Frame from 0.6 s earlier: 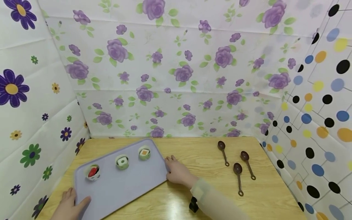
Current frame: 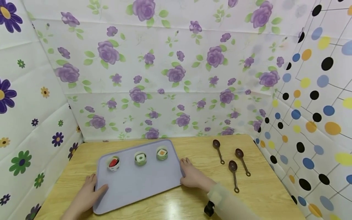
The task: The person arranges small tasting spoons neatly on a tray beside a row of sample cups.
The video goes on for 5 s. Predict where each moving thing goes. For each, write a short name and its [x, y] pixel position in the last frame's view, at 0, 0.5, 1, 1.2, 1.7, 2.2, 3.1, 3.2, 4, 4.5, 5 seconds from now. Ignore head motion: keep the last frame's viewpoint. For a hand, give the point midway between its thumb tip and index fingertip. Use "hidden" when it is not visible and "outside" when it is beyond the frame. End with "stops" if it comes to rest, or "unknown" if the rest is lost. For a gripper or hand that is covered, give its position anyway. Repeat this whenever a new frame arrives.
lavender plastic tray: [139, 175] [149, 168] [151, 166] [151, 166] [151, 165] [154, 164] stops
left hand: [102, 177] [113, 167] [111, 175] [113, 181] [115, 179] [117, 178] stops
right hand: [179, 168] [186, 166] [186, 165] unknown

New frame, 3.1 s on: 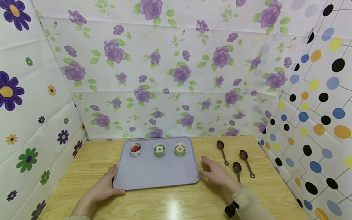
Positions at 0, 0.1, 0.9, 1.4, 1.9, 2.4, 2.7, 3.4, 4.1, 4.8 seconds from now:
right hand: [198, 161] [200, 160] [217, 156] [229, 154] [241, 156] [239, 171] [236, 176] [234, 177] stops

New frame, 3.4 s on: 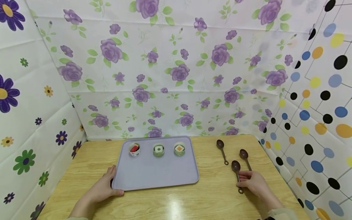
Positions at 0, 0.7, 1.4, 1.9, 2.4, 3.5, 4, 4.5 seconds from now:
small brown spoon: [237, 174] [236, 173] [235, 173] [235, 171] [230, 169] [209, 162] [193, 161] [177, 163]
right hand: [234, 176] [233, 177] [233, 177] [232, 175] [228, 173] [207, 166] [192, 165] [177, 167]

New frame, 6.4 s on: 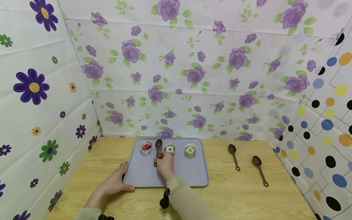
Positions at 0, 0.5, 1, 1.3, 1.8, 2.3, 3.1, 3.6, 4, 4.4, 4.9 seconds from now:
right hand: [155, 154] [154, 155] [154, 155] [154, 155] [154, 155] [155, 155] [162, 157] [166, 158] [171, 159] [176, 158] [182, 158]

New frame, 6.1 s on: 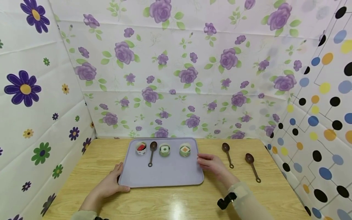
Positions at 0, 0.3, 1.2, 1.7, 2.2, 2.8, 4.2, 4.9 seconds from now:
right hand: [195, 156] [201, 156] [223, 154] [229, 154] [228, 154] [227, 153] [225, 156] [224, 157]

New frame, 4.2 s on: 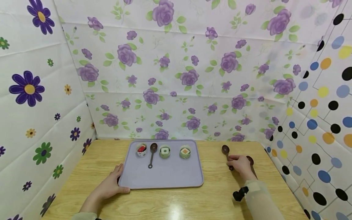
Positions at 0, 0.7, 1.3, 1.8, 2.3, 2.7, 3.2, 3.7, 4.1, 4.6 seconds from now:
small brown spoon: [228, 156] [227, 157] [227, 157] [228, 157] [227, 155] [225, 154] [224, 154] [221, 154] stops
right hand: [225, 158] [224, 159] [224, 160] [224, 160] [223, 158] [221, 156] [220, 156] [218, 156] stops

